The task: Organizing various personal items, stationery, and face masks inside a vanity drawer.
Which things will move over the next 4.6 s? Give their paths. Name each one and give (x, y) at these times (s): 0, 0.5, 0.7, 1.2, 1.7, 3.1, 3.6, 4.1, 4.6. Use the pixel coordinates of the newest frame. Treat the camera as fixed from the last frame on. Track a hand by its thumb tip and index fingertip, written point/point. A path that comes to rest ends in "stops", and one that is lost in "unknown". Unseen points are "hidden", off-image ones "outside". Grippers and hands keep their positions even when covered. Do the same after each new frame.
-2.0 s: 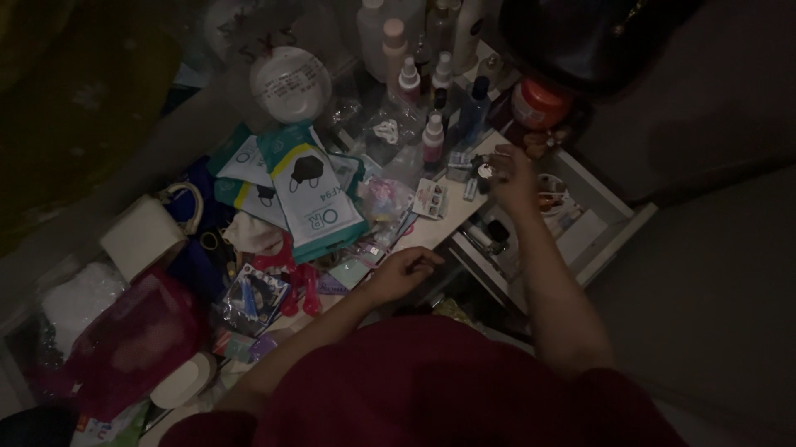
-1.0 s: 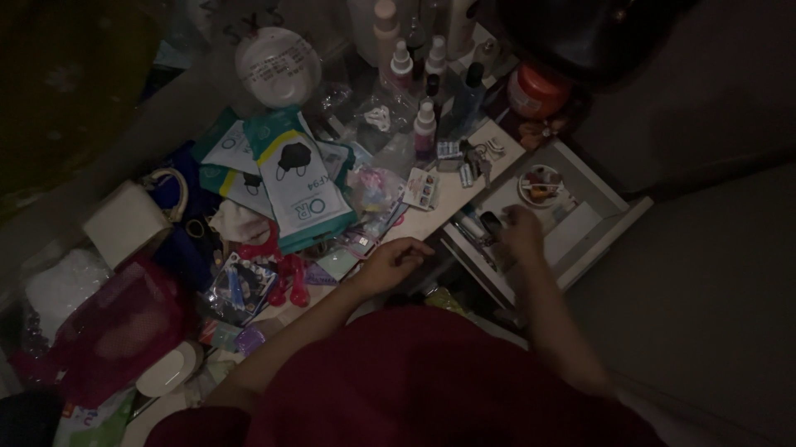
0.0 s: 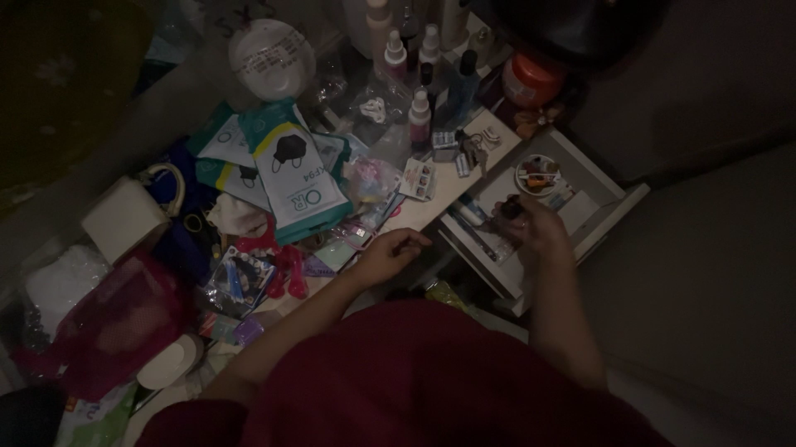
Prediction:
black key fob with keyring: (511, 209) (508, 200) (496, 193) (484, 195) (407, 157) (400, 150) stops
left hand: (415, 253)/(426, 244) (429, 246)/(437, 233) (447, 205)/(462, 198) (430, 179)/(478, 200) (383, 137)/(408, 134) (423, 234)/(421, 207) (426, 246)/(429, 231) (423, 267)/(434, 259) (424, 268)/(434, 259)
right hand: (520, 193)/(512, 197) (524, 179)/(511, 181) (509, 174)/(492, 169) (509, 184)/(494, 173) (521, 183)/(517, 186) (486, 230)/(489, 218) (494, 220)/(496, 207) (477, 230)/(482, 226) (484, 231)/(484, 227)

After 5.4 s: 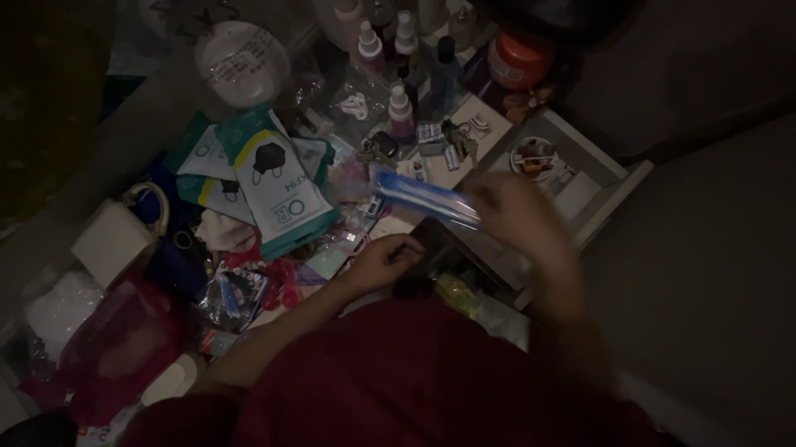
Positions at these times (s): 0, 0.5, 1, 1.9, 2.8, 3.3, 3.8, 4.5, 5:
long clear plastic ruler packet: (425, 199) (332, 136) stops
left hand: (411, 261)/(419, 251) (410, 261)/(419, 249) (407, 262)/(418, 250) (407, 257)/(415, 249) (403, 253)/(411, 244) (402, 247)/(408, 235) (401, 238)/(407, 228) (393, 236)/(402, 223) (394, 241)/(405, 230)
right hand: (475, 206)/(478, 199) (476, 219)/(477, 214) (484, 237)/(490, 242) (492, 243)/(492, 237) (434, 193)/(444, 169) (437, 196)/(442, 188) (412, 158)/(411, 151) (435, 120)/(429, 122) (475, 130)/(465, 130)

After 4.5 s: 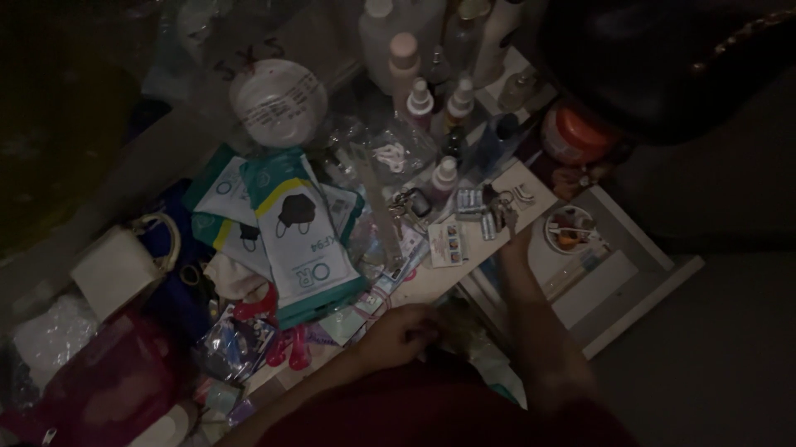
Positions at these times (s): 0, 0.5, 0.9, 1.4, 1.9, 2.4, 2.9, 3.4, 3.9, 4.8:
small round dish of trinkets: (570, 230) (570, 230) (570, 230) (572, 232) (588, 244) (592, 272) stops
pack of wooden sticks: (573, 273) (573, 273) (573, 273) (573, 273) (573, 273) (582, 276) (566, 287) (563, 292) (533, 315) (548, 325)
left hand: (429, 338)/(440, 324) (429, 343)/(444, 333) (426, 345)/(443, 335) (435, 344)/(447, 336) (435, 338)/(447, 329) (440, 342)/(450, 332) (435, 345)/(446, 334) (433, 349)/(443, 336) (436, 350)/(444, 338) (549, 300)/(554, 309)
right hand: (486, 200)/(478, 198) (522, 203)/(510, 200) (524, 231)/(540, 220) (552, 242)/(609, 235) (561, 252)/(622, 246) (555, 301)/(559, 304) (536, 330)/(533, 327) (533, 339)/(535, 331) (524, 332)/(535, 335) (582, 385)/(580, 381)

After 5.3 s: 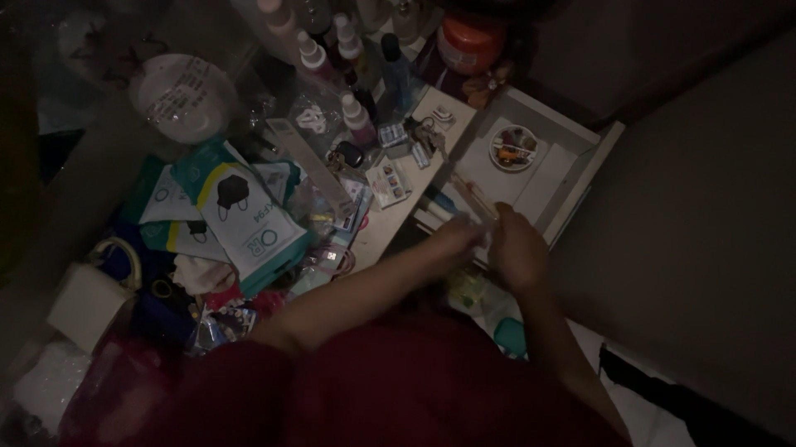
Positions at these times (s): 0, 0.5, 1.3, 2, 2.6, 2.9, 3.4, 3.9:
small round dish of trinkets: (514, 148) (514, 148) (514, 148) (518, 143) (521, 158) (522, 163) stops
pack of wooden sticks: (474, 197) (432, 216) (445, 234) stops
left hand: (479, 220)/(488, 220) (439, 270)/(446, 266) (430, 270)/(438, 267) (425, 271)/(435, 264) (409, 271)/(416, 265) (396, 271)/(405, 263) (387, 272)/(398, 263) (391, 275)/(400, 265)
right hand: (493, 219)/(493, 203) (448, 229)/(435, 218) (436, 221)/(441, 198) (494, 156)/(481, 140) (521, 147)/(514, 138) (521, 170)/(542, 157) (438, 158)/(453, 138) (424, 155)/(431, 154)

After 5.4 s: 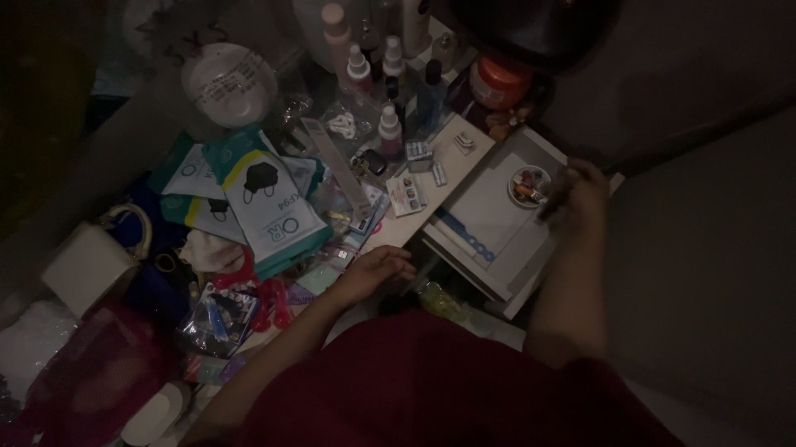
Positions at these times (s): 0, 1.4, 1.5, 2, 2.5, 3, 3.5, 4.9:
bunch of metal keys: (556, 201) (547, 214) stops
black key fob with keyring: (372, 161) (372, 161) (372, 161) (365, 172) (385, 170) (484, 209) (557, 193) hidden
right hand: (563, 194)/(562, 174) (523, 206)/(523, 207) (513, 207)/(515, 209) (359, 187)/(353, 169) (373, 171)/(382, 167) (536, 167)/(514, 155) (570, 178)/(576, 173) (506, 181)/(519, 187)

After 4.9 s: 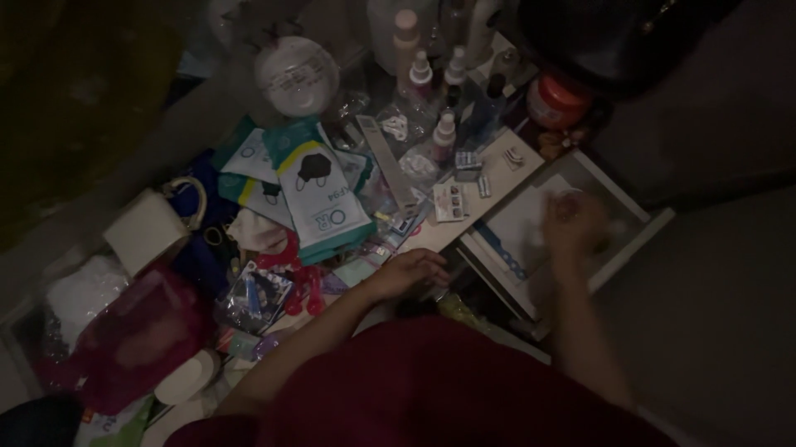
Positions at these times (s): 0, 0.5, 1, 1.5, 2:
white button battery card: (449, 201) (447, 201) (472, 201) (475, 206) (502, 191)
left hand: (432, 265)/(442, 261) (427, 266)/(439, 263) (438, 259)/(447, 256) (449, 206)/(452, 200) (484, 189)/(480, 190)
right hand: (555, 195)/(567, 203) (443, 227)/(442, 203) (494, 201)/(491, 198) (498, 219)/(484, 217) (499, 212)/(519, 189)

